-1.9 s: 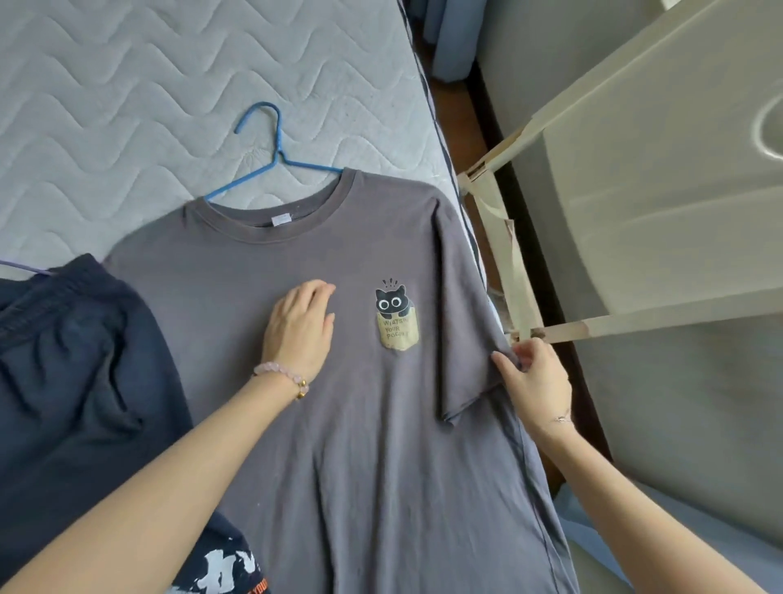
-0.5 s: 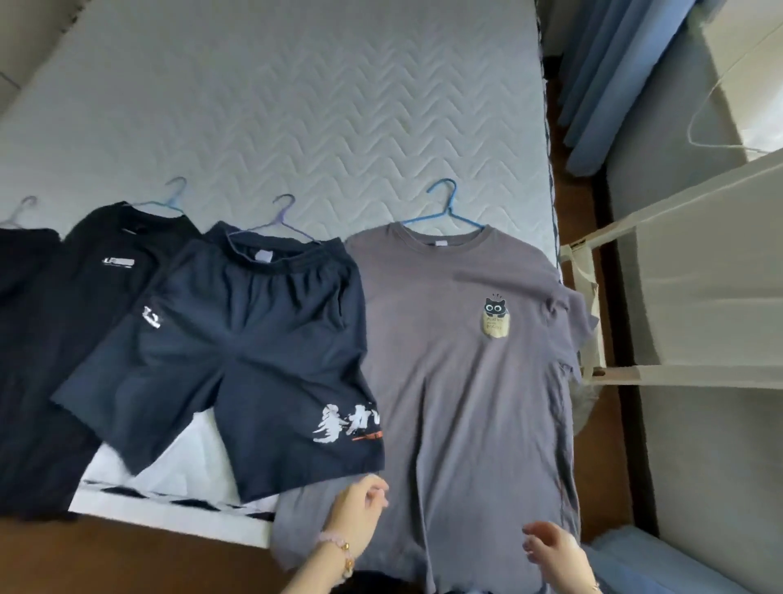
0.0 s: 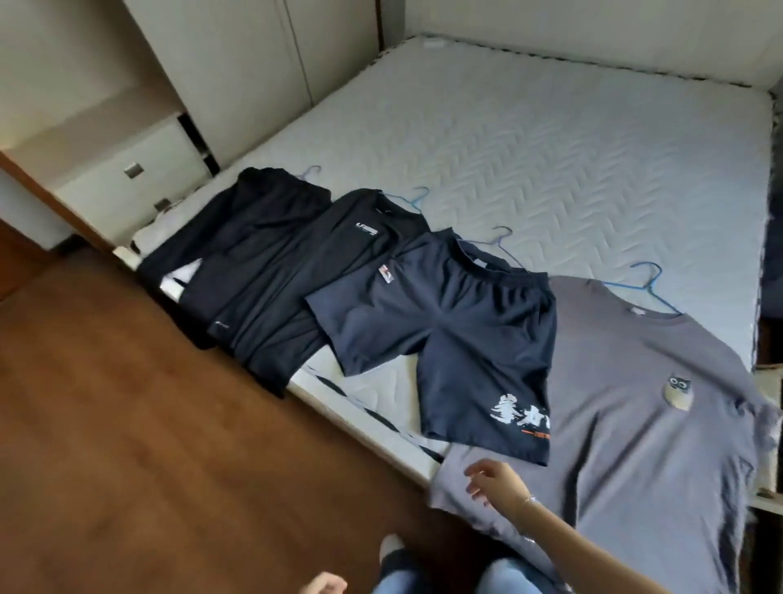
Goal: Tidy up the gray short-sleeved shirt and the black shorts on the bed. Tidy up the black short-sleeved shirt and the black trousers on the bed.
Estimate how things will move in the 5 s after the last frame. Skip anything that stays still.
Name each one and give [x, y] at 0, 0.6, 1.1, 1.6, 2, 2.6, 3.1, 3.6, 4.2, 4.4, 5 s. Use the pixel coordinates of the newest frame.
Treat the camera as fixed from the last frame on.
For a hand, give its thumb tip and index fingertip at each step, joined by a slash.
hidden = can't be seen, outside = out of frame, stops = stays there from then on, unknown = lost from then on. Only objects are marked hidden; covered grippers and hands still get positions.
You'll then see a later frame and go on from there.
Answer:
right hand: [486, 486]/[471, 487] [369, 452]/[363, 452] [345, 391]/[340, 387] [307, 295]/[299, 293] [307, 294]/[300, 290] [392, 231]/[401, 227] [428, 231]/[433, 231] [430, 204]/[432, 202] [373, 248]/[380, 239] [358, 267]/[369, 253] [338, 238]/[349, 229]

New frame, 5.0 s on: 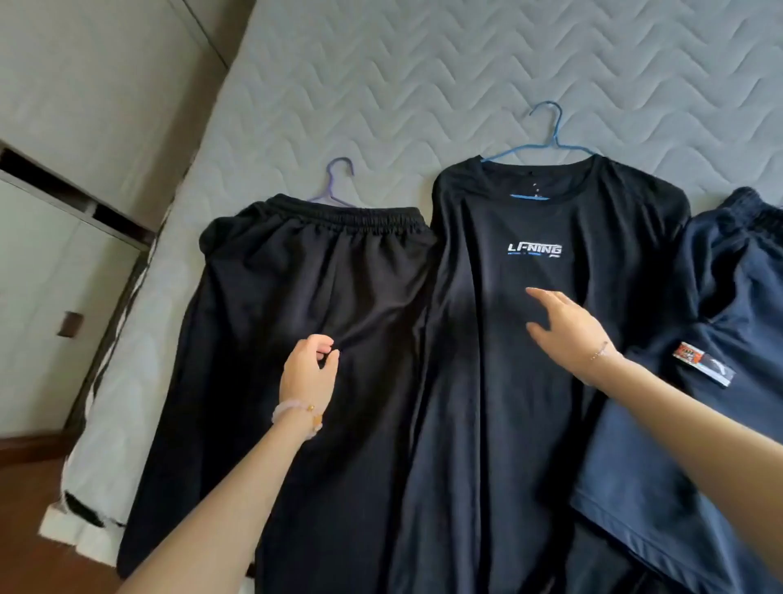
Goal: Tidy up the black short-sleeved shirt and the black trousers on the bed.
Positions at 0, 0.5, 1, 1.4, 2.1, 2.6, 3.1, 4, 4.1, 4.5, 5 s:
black trousers on purple hanger: [294, 410] [310, 382] [290, 382] [281, 330] [277, 336] [250, 348] [221, 351] [196, 356] [192, 354] [212, 353] [225, 358]
left hand: [338, 349]/[338, 342] [222, 258]/[210, 256] [203, 227]/[202, 240] [163, 180]/[167, 194] [160, 405]/[130, 370] [62, 481]/[70, 467] [31, 482]/[59, 464] [11, 550]/[58, 533] outside/[58, 537] outside/[17, 520] outside
right hand: [535, 324]/[534, 287] [405, 247]/[419, 220] [382, 240]/[401, 242] [349, 181]/[361, 173] [236, 380]/[228, 368] [120, 474]/[120, 477] [121, 478]/[105, 486] [6, 577]/[53, 545] [5, 573]/[54, 554] [76, 583]/[91, 580] outside

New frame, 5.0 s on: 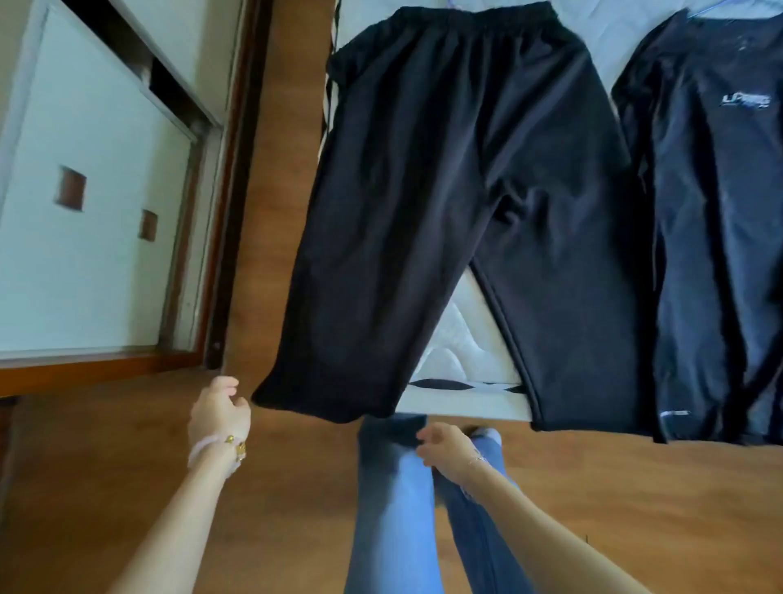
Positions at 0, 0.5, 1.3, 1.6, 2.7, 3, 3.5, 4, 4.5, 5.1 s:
black Li-Ning T-shirt on blue hanger: [722, 227] [722, 227] [722, 227] [722, 227] [722, 227] [722, 227] [712, 221] [706, 216] stops
left hand: [230, 400]/[234, 384] [508, 385]/[503, 375] [504, 395]/[500, 403] [486, 408]/[486, 411] [634, 149]/[619, 141] [667, 132]/[648, 139] [660, 117]/[644, 115] [567, 107]/[548, 110] [524, 65]/[510, 73] [612, 211]/[610, 198]
right hand: [417, 456]/[411, 448] [649, 381]/[641, 360] [635, 325]/[628, 298] [604, 365]/[595, 357] [722, 156]/[713, 140] [678, 119]/[675, 106] [653, 109]/[650, 115] [646, 141]/[648, 107] [642, 145]/[640, 110] outside

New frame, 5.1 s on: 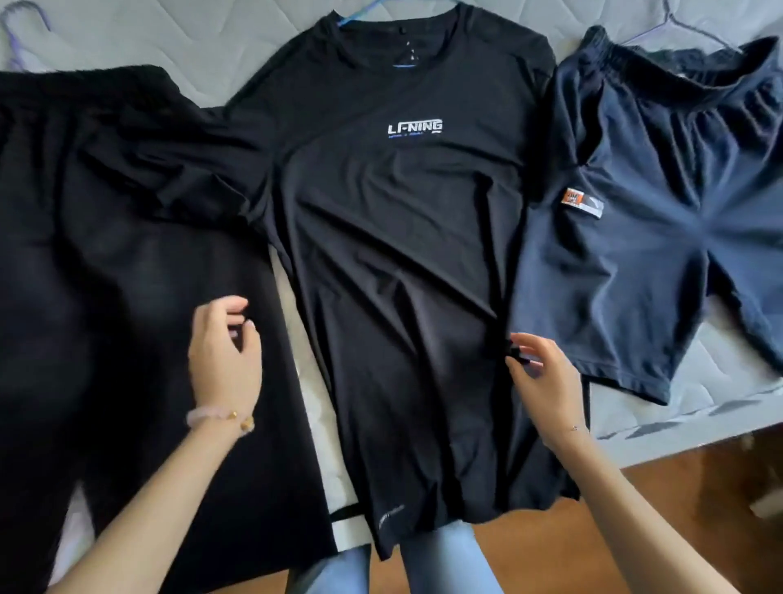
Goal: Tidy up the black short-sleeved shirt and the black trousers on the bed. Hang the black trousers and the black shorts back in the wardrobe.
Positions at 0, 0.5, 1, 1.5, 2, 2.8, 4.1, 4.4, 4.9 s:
black Li-Ning T-shirt on blue hanger: [410, 263] [417, 274] [419, 296] [409, 295] [418, 280] stops
black trousers on purple hanger: [116, 331] [116, 331] [116, 331] [116, 331] [116, 331] [116, 331] [116, 331] [116, 331] [140, 329]
left hand: [246, 320]/[245, 300] [383, 468]/[363, 465] [265, 513]/[268, 513] [237, 541]/[244, 551] [253, 486]/[240, 475] [429, 554]/[445, 545] outside outside outside
right hand: [510, 359]/[510, 337] [554, 433]/[565, 426] [588, 444]/[586, 439] [604, 466]/[611, 475] [593, 393]/[598, 371] [691, 421]/[678, 420] [307, 534]/[287, 539] [306, 361]/[292, 347] [313, 207]/[322, 171]

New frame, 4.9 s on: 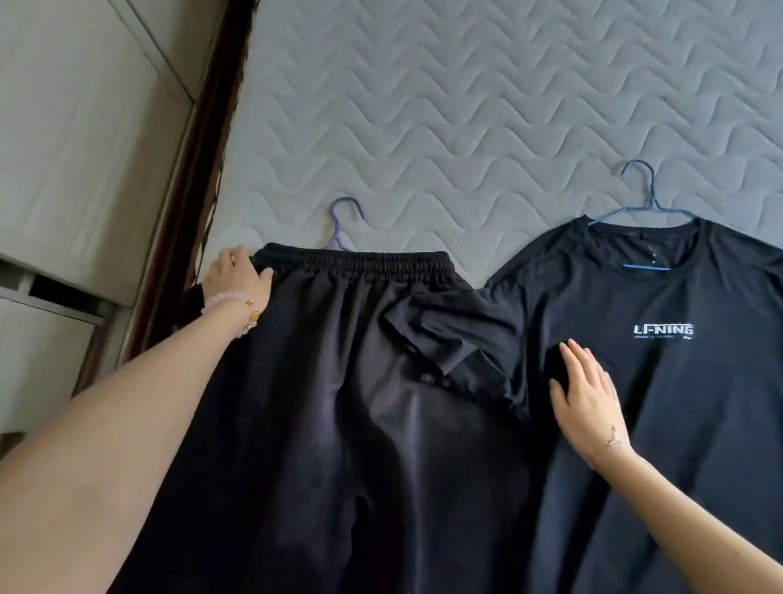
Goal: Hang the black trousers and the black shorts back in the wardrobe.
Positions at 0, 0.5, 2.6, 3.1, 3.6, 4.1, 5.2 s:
left hand: [268, 270]/[245, 254] [270, 293]/[259, 285] unknown

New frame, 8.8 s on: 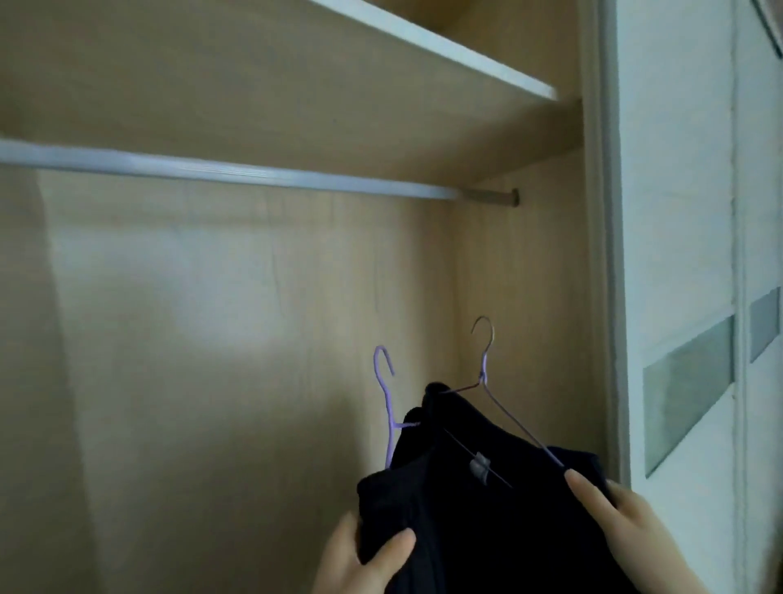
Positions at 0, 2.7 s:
black trousers on purple hanger: [404, 521] [441, 514]
black printed shorts on hanger: [520, 539] [499, 472]

